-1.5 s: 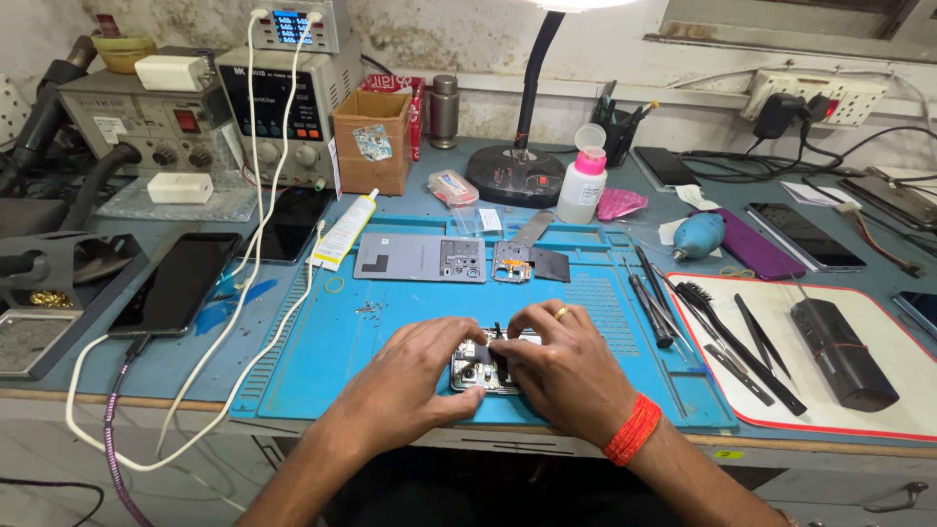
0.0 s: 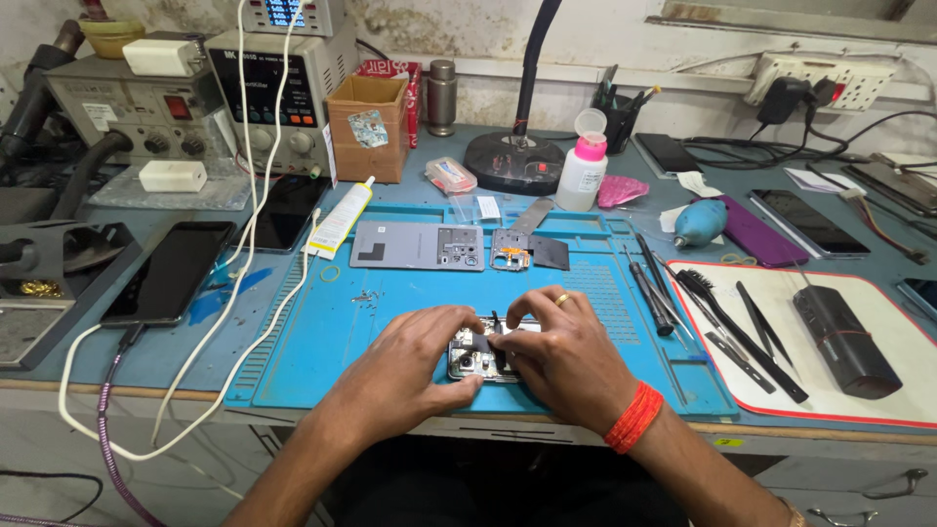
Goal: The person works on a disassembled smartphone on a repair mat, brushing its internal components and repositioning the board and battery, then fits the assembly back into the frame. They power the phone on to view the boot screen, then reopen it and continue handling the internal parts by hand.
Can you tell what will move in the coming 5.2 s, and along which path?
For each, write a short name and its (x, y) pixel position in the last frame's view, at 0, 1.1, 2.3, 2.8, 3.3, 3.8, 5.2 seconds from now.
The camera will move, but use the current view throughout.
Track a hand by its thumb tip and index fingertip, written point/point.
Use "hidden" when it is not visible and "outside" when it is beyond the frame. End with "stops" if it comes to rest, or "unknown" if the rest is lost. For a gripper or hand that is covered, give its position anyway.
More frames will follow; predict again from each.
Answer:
disassembled Infinix smartphone: (502, 356) (531, 352) stops
right hand: (508, 362)/(493, 347) (633, 318)/(608, 304) (638, 364)/(602, 348) (637, 366)/(600, 350) (636, 359)/(599, 341) (641, 350)/(589, 322) (632, 345)/(591, 324)

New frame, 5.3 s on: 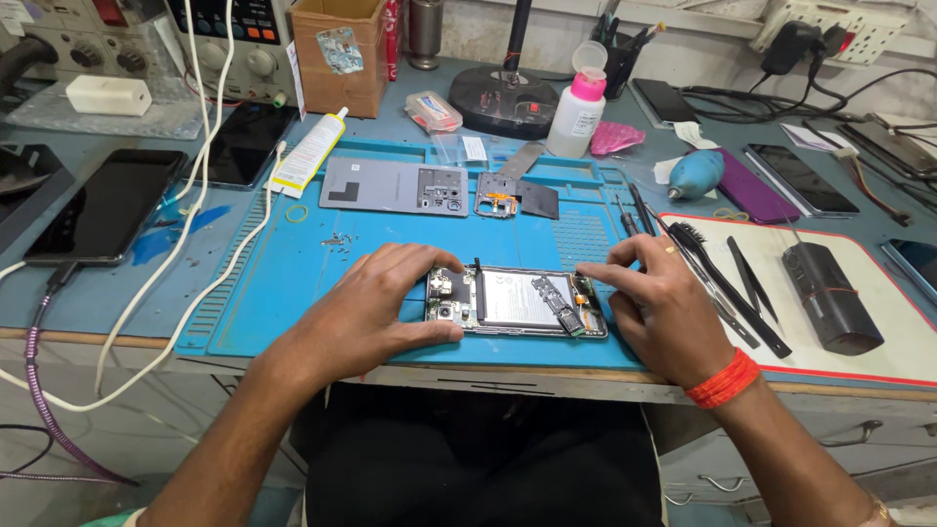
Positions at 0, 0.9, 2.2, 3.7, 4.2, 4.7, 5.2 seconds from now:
left hand: (460, 336)/(455, 269) (459, 338)/(453, 273) (460, 338)/(455, 269) (465, 339)/(457, 271) (570, 352)/(569, 306) (561, 344)/(564, 318) (553, 343)/(549, 317)
right hand: (619, 296)/(583, 270) (623, 293)/(592, 273) (618, 325)/(587, 305) (615, 324)/(596, 307) (616, 333)/(583, 305) (616, 329)/(585, 304) (620, 320)/(591, 293)

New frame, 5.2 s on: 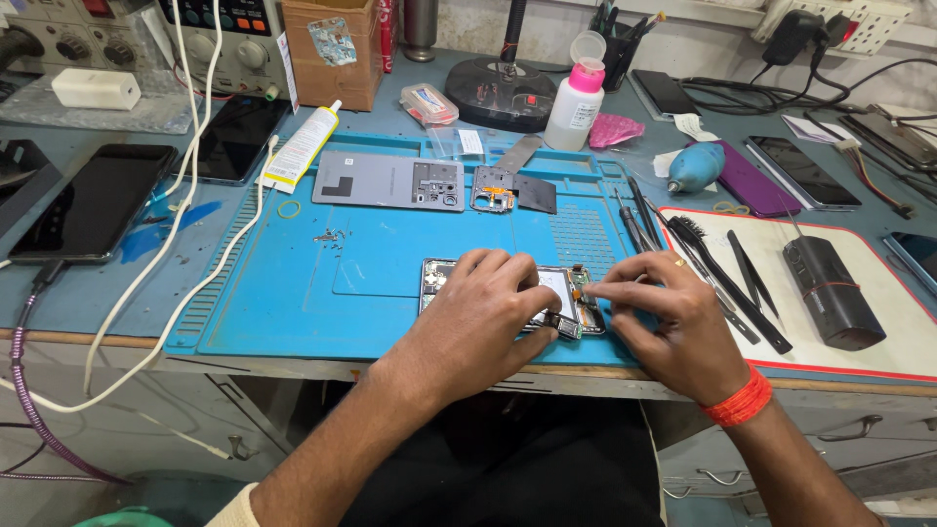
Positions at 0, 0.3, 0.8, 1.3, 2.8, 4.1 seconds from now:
left hand: (551, 339)/(547, 313) (550, 341)/(565, 303) (555, 339)/(567, 298) (556, 339)/(564, 298) (558, 339)/(554, 314) (563, 339)/(555, 314)
right hand: (618, 315)/(590, 288) (619, 317)/(590, 292) (613, 316)/(588, 296) (594, 313)/(592, 303) (616, 291)/(585, 267) (613, 295)/(589, 273)

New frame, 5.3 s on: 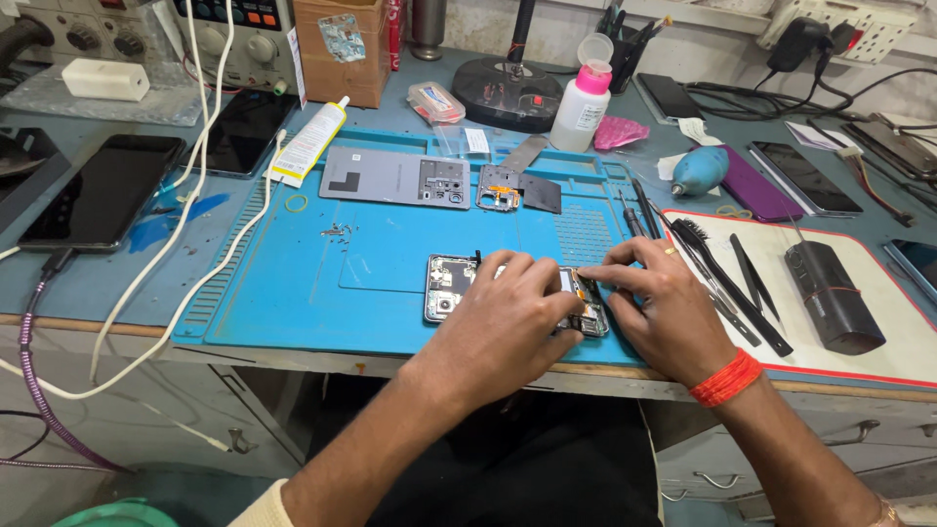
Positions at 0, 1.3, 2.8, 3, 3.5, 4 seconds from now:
disassembled Infinix smartphone: (517, 296) (497, 292) (495, 294) (496, 294) (493, 295) (504, 295)
left hand: (576, 342)/(570, 315) (470, 268)/(479, 249) (453, 272)/(469, 271) (453, 271)/(467, 268) (453, 272)/(468, 265) (473, 335)/(479, 314)
right hand: (613, 298)/(584, 274) (519, 298)/(487, 288) (522, 296)/(485, 277) (516, 303)/(484, 279) (518, 292)/(491, 278) (522, 350)/(493, 267)

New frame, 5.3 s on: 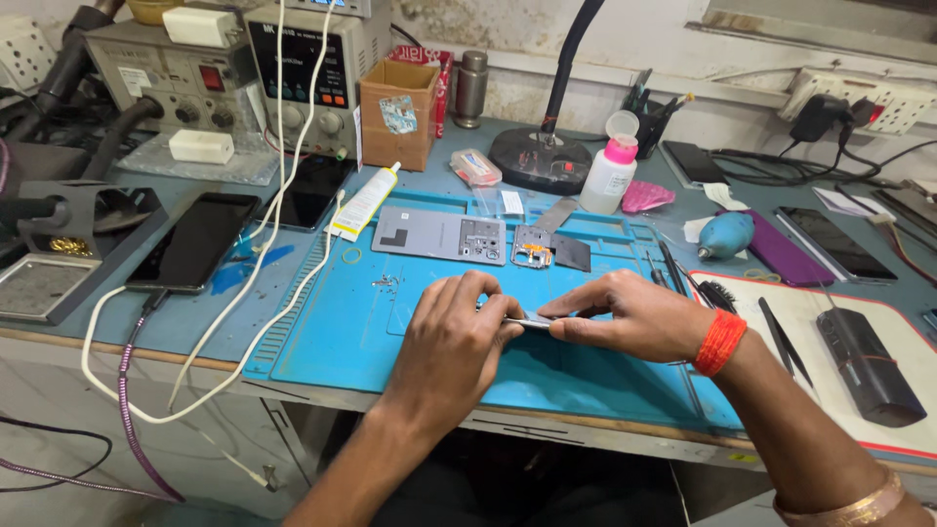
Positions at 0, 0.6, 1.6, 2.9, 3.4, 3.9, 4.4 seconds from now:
disassembled Infinix smartphone: (536, 321) (532, 322) (530, 315) (536, 299) (537, 298) (542, 311) (548, 271)
left hand: (517, 332)/(508, 316) (514, 334)/(503, 316) (517, 320)/(507, 305) (522, 304)/(511, 289) (523, 301)/(511, 286) (522, 307)/(511, 290) (528, 278)/(460, 210)
right hand: (558, 333)/(545, 319) (554, 336)/(538, 320) (552, 324)/(542, 321) (554, 303)/(557, 315) (555, 302)/(558, 312) (552, 333)/(544, 312) (572, 291)/(548, 277)

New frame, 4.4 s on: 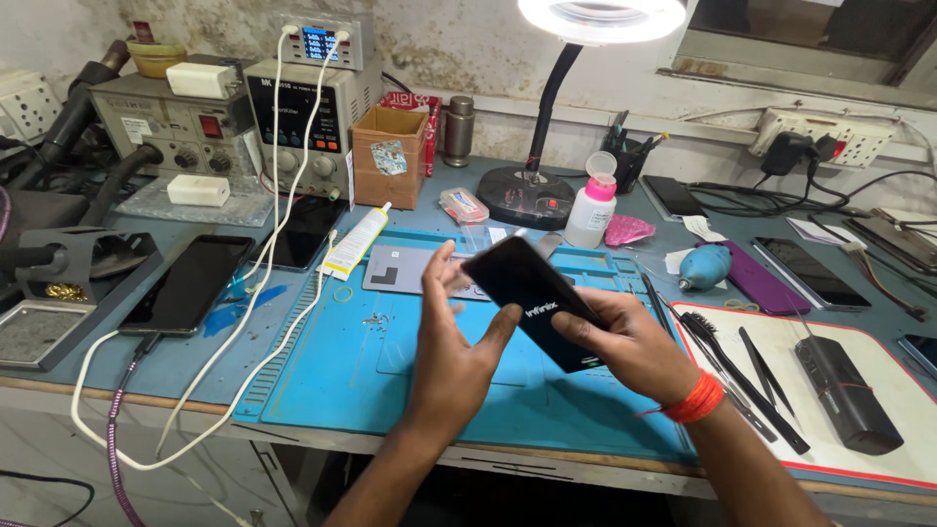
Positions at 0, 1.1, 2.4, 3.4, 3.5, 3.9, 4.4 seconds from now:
disassembled Infinix smartphone: (536, 303) (552, 300) stops
left hand: (516, 311)/(449, 246) (531, 332)/(536, 302) (529, 342)/(521, 287) (532, 342)/(526, 283) (531, 341)/(525, 284) (516, 332)/(516, 285) (535, 321)/(527, 285)
right hand: (560, 323)/(537, 309) (555, 319)/(542, 303) (549, 318)/(535, 305) (553, 319)/(541, 303) (554, 319)/(542, 302) (576, 293)/(546, 290) (572, 296)/(541, 292)

